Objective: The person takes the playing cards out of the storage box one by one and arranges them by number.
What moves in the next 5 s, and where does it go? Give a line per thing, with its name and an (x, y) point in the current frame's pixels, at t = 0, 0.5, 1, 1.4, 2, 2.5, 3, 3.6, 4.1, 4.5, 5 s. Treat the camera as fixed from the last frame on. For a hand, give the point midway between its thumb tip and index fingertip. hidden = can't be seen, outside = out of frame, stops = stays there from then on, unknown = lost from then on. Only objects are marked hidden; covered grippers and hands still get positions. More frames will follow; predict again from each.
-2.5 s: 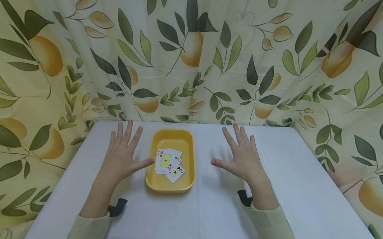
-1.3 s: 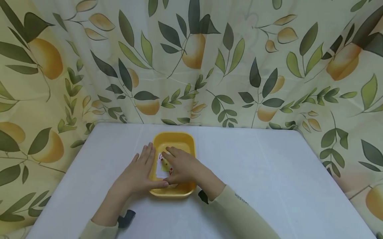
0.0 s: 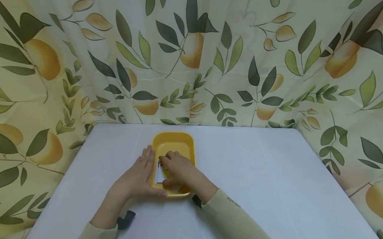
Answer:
ace of diamonds playing card: (165, 170) (171, 166) (194, 151) (205, 148) stops
right hand: (169, 170) (174, 165) (197, 151) (208, 147) (210, 144) (209, 146) (208, 147) (202, 140) (179, 156) (169, 168) (172, 177)

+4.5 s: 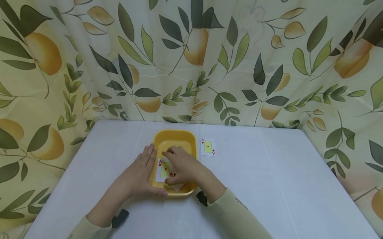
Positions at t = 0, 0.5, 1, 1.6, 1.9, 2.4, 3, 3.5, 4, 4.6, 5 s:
ace of hearts playing card: (165, 169) (165, 170) (168, 173) (168, 169) (171, 162) (181, 153) (217, 146) (224, 146) stops
right hand: (171, 167) (173, 176) (174, 176) (171, 168) (173, 162) (185, 152) (219, 146) (226, 146) stops

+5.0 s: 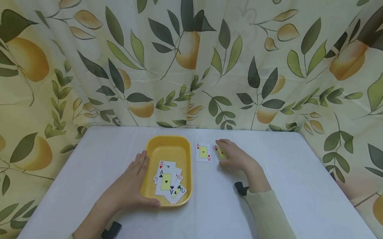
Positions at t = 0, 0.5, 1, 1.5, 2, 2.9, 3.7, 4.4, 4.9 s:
ace of clubs playing card: (166, 181) (166, 181) (166, 181) (165, 181) (166, 182) (165, 184) (164, 178) (190, 159) (211, 155)
right hand: (224, 151) (203, 153) (177, 173) (168, 180) (169, 184) (170, 185) (169, 178) (196, 159) (216, 155)

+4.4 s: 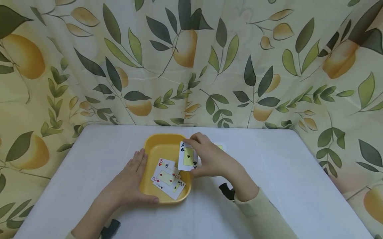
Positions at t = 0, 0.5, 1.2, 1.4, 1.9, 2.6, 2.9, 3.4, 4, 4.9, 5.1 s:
ace of clubs playing card: (189, 157) (209, 152) (220, 148) (223, 148) (231, 148) (236, 148) (238, 148) (238, 150) stops
right hand: (194, 156) (214, 152) (226, 149) (229, 148) (236, 147) (241, 147) (242, 147) (243, 149) (242, 150) (205, 155) (192, 161)

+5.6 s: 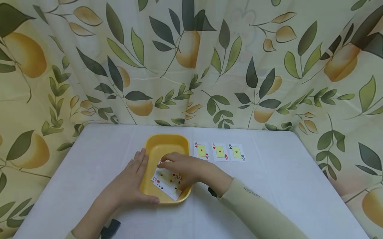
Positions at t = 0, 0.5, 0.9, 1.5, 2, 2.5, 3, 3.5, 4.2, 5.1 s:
two of diamonds playing card: (166, 179) (163, 180) (163, 180) (159, 180) (159, 182) (159, 182) (160, 179) (169, 166) (189, 163) (207, 171)
right hand: (175, 180) (172, 184) (169, 182) (164, 180) (164, 184) (161, 184) (162, 181) (173, 168) (191, 164) (208, 171)

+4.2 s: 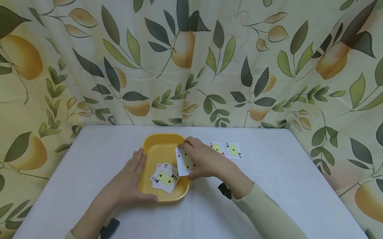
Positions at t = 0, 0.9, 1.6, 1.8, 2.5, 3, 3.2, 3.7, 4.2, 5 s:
two of diamonds playing card: (186, 161) (204, 168) (201, 173) stops
right hand: (189, 162) (205, 169) (203, 174) (203, 174) (202, 168) (186, 168) (180, 173) (170, 185) (167, 185) (164, 184)

